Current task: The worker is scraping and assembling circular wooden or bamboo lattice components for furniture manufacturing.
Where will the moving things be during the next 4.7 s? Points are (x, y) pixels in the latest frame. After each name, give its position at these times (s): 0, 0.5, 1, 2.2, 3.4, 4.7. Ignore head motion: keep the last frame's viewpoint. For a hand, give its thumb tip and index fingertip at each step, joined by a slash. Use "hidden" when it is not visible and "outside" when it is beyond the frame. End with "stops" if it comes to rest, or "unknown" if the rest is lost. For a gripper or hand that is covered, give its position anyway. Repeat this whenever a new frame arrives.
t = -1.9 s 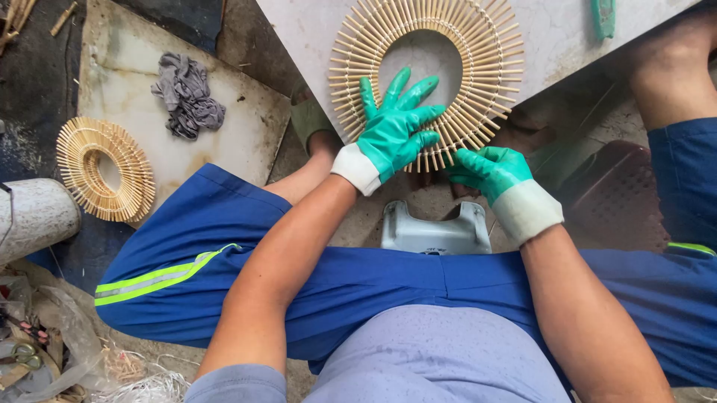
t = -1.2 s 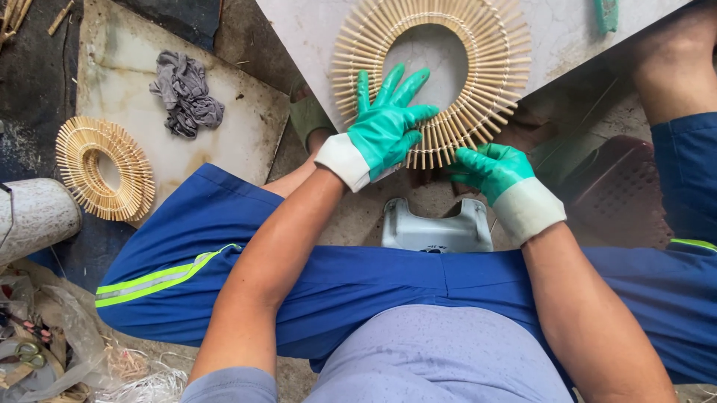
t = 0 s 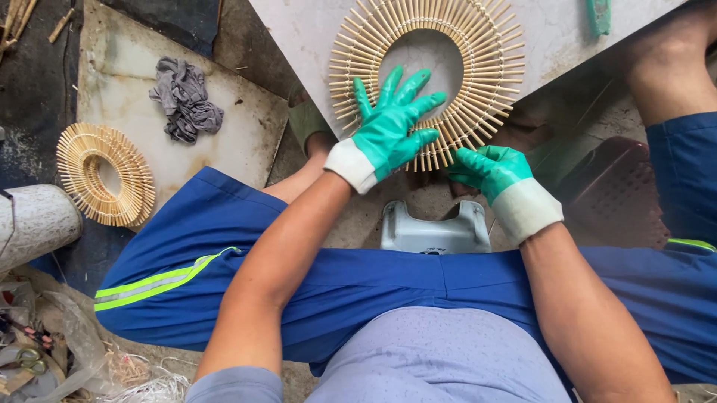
left hand: (436, 137)/(441, 100) (439, 135)/(447, 107) (431, 135)/(437, 112) (433, 126)/(439, 103) (423, 145)/(432, 123) (441, 144)/(450, 108)

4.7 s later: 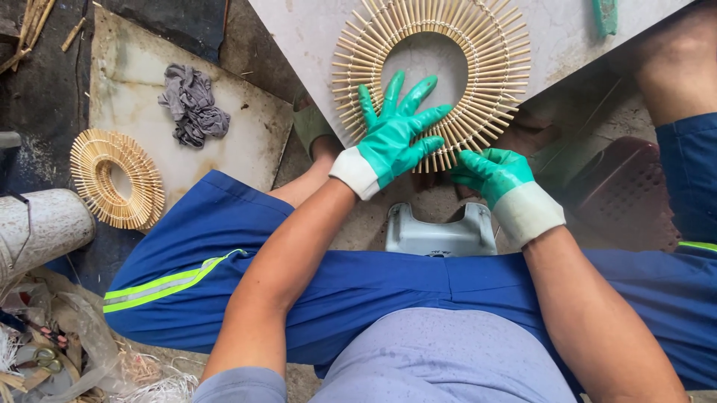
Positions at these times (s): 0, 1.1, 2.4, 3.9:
circular bamboo lattice ring: (428, 73) (425, 79) (419, 77) (386, 33)
green-handled scraper: (604, 9) (604, 9) (604, 9) (407, 13)
left hand: (440, 145)/(448, 109) (414, 143)/(430, 125) outside (384, 66)/outside
right hand: (469, 154)/(463, 158) (478, 146)/(470, 149) outside (438, 57)/(439, 58)

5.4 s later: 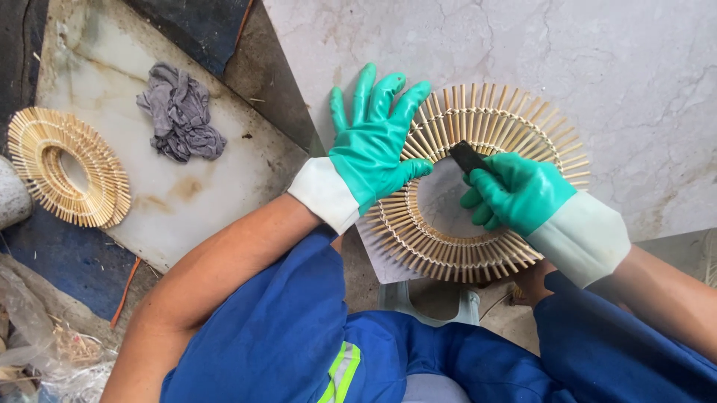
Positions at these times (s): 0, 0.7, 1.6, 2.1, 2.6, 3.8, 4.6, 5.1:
left hand: (429, 174)/(428, 85) (427, 176)/(420, 87) (432, 174)/(428, 82) (431, 172)/(432, 82) (428, 174)/(431, 82) (426, 179)/(414, 79) (431, 175)/(432, 84) (427, 176)/(420, 77)

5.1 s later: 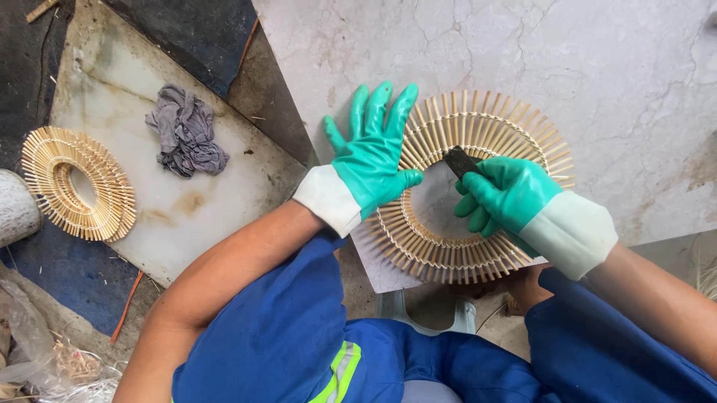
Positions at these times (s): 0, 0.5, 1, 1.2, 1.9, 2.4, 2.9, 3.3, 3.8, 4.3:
left hand: (421, 184)/(411, 91) (425, 186)/(418, 96) (423, 186)/(424, 98) (426, 184)/(426, 96) (426, 180)/(418, 96) (422, 182)/(410, 91) (426, 181)/(420, 94) (424, 182)/(426, 93) (427, 177)/(428, 89) (425, 185)/(411, 95)

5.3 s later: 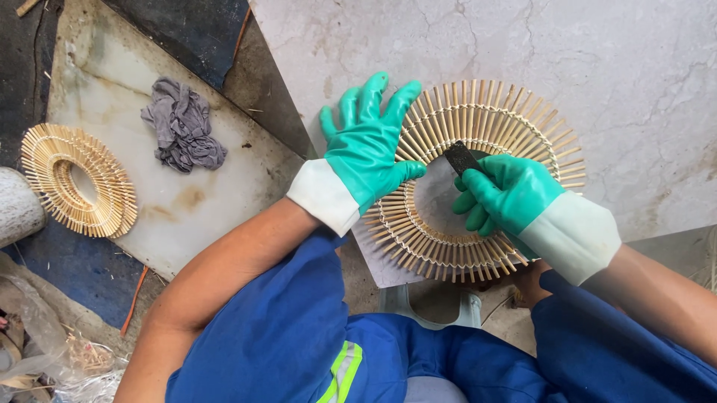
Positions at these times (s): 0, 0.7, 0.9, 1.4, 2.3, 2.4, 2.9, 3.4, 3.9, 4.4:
left hand: (422, 177)/(413, 86) (420, 179)/(407, 83) (417, 184)/(399, 90) (421, 176)/(402, 90) (415, 185)/(404, 91) (417, 186)/(400, 88) (422, 176)/(416, 86) (423, 171)/(427, 75) (423, 178)/(411, 79) (427, 171)/(421, 84)

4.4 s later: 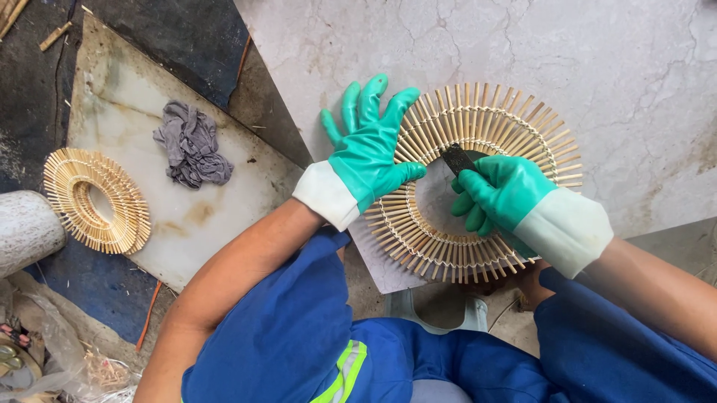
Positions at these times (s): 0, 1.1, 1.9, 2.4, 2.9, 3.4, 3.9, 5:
left hand: (423, 180)/(413, 97) (423, 180)/(430, 91) (422, 180)/(433, 89) (424, 178)/(437, 86) (424, 177)/(427, 87) (422, 184)/(412, 90) (419, 185)/(393, 103) (420, 182)/(412, 94)
right hand: (464, 178)/(457, 190) (474, 183)/(467, 195) (474, 178)/(466, 188) (474, 176)/(466, 187) (473, 175)/(465, 187) (477, 170)/(469, 179) (460, 178)/(454, 190) (463, 178)/(456, 192)

